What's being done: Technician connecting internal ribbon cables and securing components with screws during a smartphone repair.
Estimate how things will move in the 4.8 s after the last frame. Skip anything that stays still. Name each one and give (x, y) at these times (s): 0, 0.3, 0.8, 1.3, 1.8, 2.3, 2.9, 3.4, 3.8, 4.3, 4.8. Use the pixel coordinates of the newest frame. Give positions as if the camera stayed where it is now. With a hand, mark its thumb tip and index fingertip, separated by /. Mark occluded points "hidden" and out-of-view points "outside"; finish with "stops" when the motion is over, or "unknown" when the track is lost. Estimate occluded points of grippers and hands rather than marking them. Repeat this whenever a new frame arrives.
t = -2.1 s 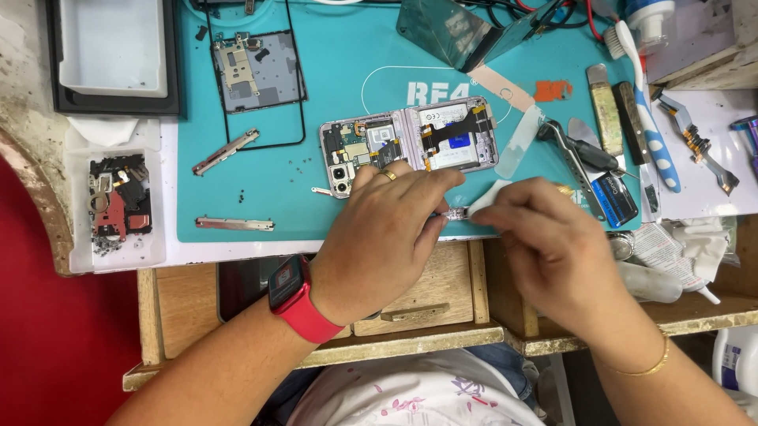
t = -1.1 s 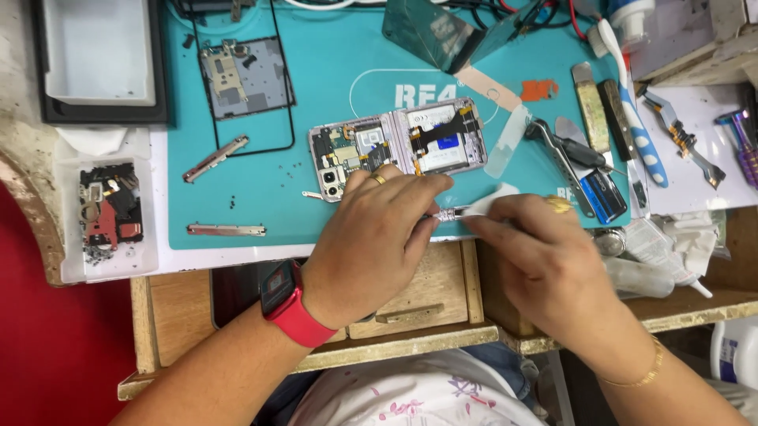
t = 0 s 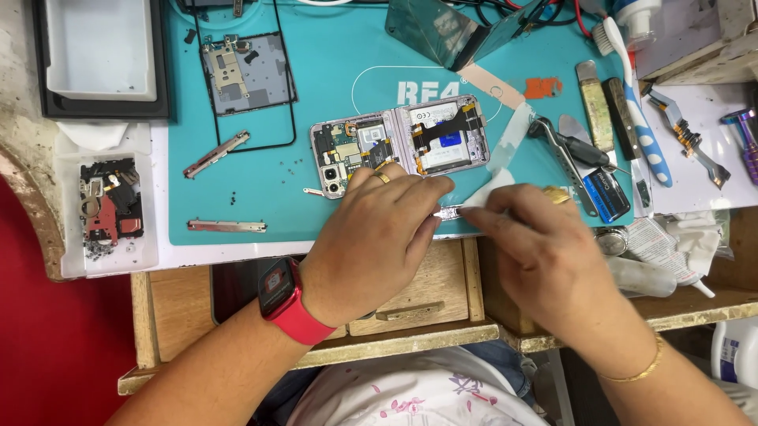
white cleaning wipe: (490, 189) (535, 176) (542, 175) (635, 156) (638, 134) (628, 138) stops
metal scalpel with perforated handle: (570, 167) (570, 167) (570, 167) (570, 167) (570, 167) (570, 167) (571, 199) (578, 322) (621, 144) (587, 156) (553, 156)
narrow silver hinge cover with dark slot: (451, 213) (465, 208) (465, 209) (465, 208) (460, 201) (460, 201) (460, 201) (460, 201) (478, 200) (467, 200) (457, 201)
left hand: (429, 216)/(447, 191) (427, 214)/(450, 193) (428, 212)/(450, 193) (427, 211)/(447, 199) (404, 181)/(425, 164) (385, 154)/(389, 143) (438, 194)/(461, 176) (475, 268)/(478, 279) (458, 208)/(465, 190) (438, 211)/(458, 199) (450, 210)/(474, 195)
right hand: (507, 222)/(466, 210) (559, 202)/(528, 194) (573, 209)/(534, 197) (689, 173)/(682, 153) (654, 153)/(674, 162) (662, 164)/(674, 143) (572, 222)/(584, 205) (518, 310)/(489, 287) (557, 175)/(558, 158) (514, 201)/(509, 197) (501, 201)/(498, 197)

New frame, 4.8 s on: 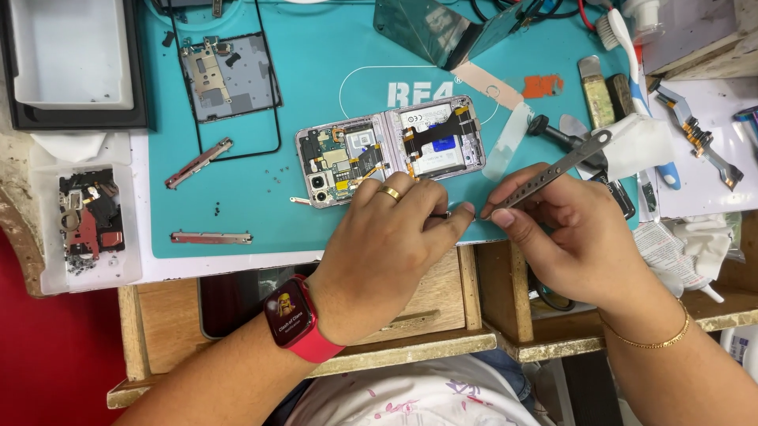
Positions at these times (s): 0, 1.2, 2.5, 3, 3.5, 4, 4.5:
metal scalpel with perforated handle: (547, 175) (555, 185) (531, 148) (530, 169) (518, 154) (524, 161) (523, 230)
right hand: (498, 211)/(495, 206) (502, 206)/(498, 202) (494, 197)/(489, 202) (489, 205)/(485, 207) (493, 203)/(485, 208) (491, 205)/(485, 212) (509, 213)/(482, 216)

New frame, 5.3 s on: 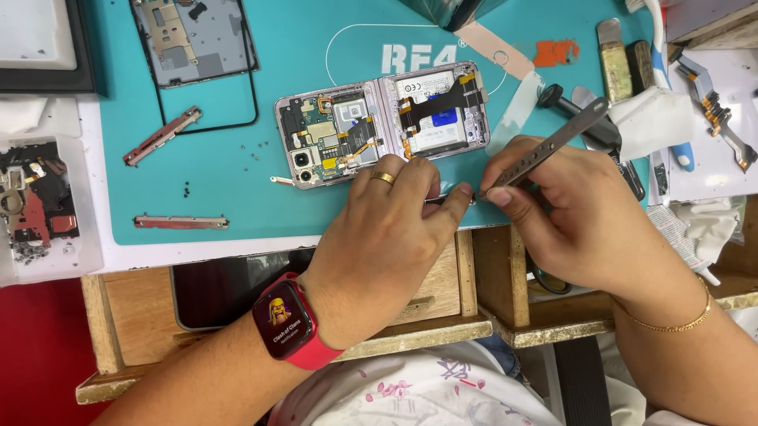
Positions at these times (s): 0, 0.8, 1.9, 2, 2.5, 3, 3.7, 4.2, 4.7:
metal scalpel with perforated handle: (545, 149) (562, 138) (574, 122) (574, 122) (574, 122) (574, 122) (574, 122) (670, 127) (604, 180)
narrow silver hinge cover with dark slot: (439, 200) (441, 200) hidden hidden hidden hidden hidden (472, 201) (471, 199)
left hand: (441, 210)/(466, 182) (438, 205)/(469, 181) (432, 199)/(471, 174) (432, 200)/(471, 174) (431, 201)/(472, 173) (430, 202)/(470, 172) (418, 201)/(471, 178) (422, 203)/(466, 176) (428, 203)/(466, 174)
right hand: (493, 190)/(489, 196) (511, 189)/(502, 195) (490, 205)/(495, 156) (490, 203)/(495, 154) (496, 209)/(501, 153) (505, 211)/(495, 147) (576, 183)/(590, 166) (622, 170)/(630, 145) (540, 202)/(550, 187)

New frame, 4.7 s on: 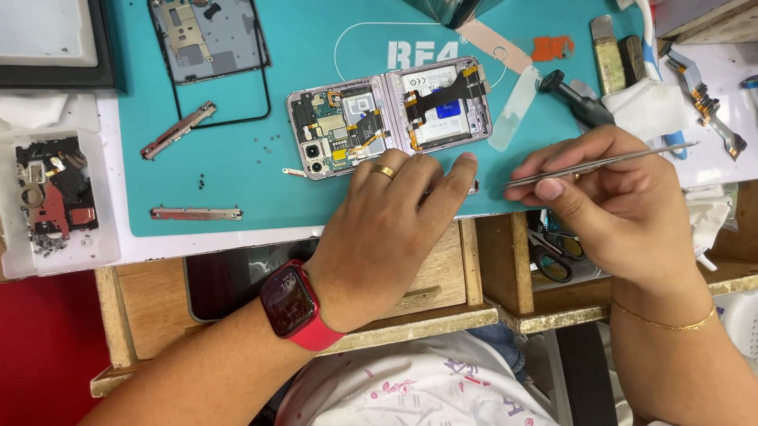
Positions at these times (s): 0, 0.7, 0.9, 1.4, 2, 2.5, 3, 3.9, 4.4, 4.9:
metal scalpel with perforated handle: (598, 164) (575, 171) (576, 165) (562, 139) (616, 164) (568, 217) (560, 230) (579, 203) (590, 138) (571, 160)
left hand: (431, 193)/(467, 163) (435, 191)/(471, 164) (437, 188)/(471, 165) (437, 187)/(467, 168) (436, 195)/(462, 179) (443, 196)/(464, 176) (445, 194)/(464, 176) (445, 195)/(457, 186) (441, 198)/(460, 184) (439, 197)/(462, 182)
right hand: (538, 190)/(547, 175) (518, 191)/(528, 179) (514, 187)/(519, 179) (518, 174)/(521, 166) (538, 185)/(560, 164) (508, 203)/(529, 199) (508, 202)/(520, 204) (539, 204)/(560, 193) (527, 185)/(533, 155) (505, 199)/(515, 185)

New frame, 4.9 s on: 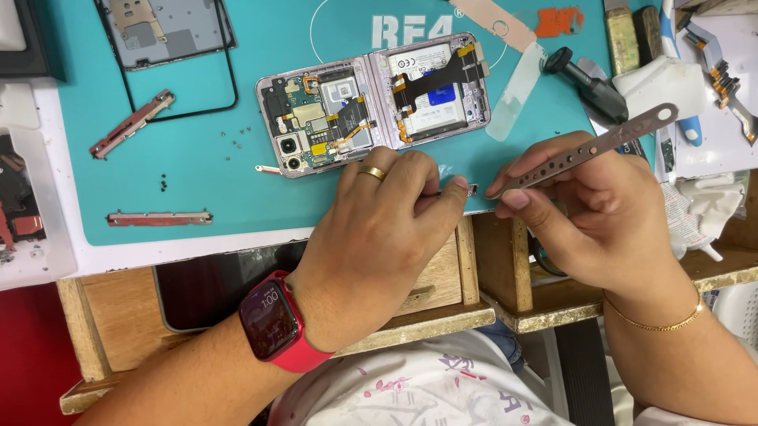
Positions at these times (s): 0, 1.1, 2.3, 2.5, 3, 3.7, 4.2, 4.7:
metal scalpel with perforated handle: (584, 153) (586, 157) (551, 142) (574, 139) (559, 168) (569, 145) (579, 152) (581, 154)
left hand: (433, 194)/(459, 178) (434, 201)/(455, 184) (432, 194)/(450, 195) stops
right hand: (507, 195)/(518, 180) (505, 189)/(517, 173) (499, 196)/(499, 187) (506, 188)/(507, 181) (503, 193)/(501, 186) (502, 183)/(505, 174) (508, 191)/(502, 193) (506, 185)/(500, 187)

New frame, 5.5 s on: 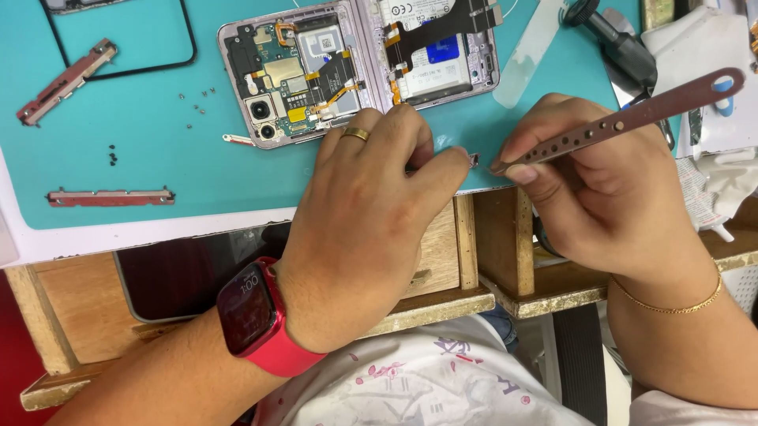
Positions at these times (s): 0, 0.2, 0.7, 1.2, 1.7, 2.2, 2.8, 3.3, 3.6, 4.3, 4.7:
metal scalpel with perforated handle: (616, 125) (612, 125) (604, 129) (628, 114) (613, 146) (626, 90) (613, 122) (540, 248) (618, 122) (614, 126) (583, 109)
left hand: (412, 174)/(442, 175) (414, 174)/(445, 174) (424, 172)/(442, 183) (431, 167)/(450, 164) (444, 156)/(436, 175) (424, 167)/(444, 174) (423, 172)/(438, 182) (430, 175)/(435, 189) (435, 171)/(435, 190) (436, 171)/(436, 190) (432, 159)/(432, 191)
right hand: (516, 159)/(513, 160) (514, 158)/(509, 161) (513, 158)/(507, 160) (524, 159)/(530, 140) (504, 162)/(505, 160) (516, 151)/(517, 147) (506, 160)/(502, 165) (511, 177)/(486, 183) (503, 161)/(506, 160) (503, 161)/(505, 159) (494, 162)/(494, 166)

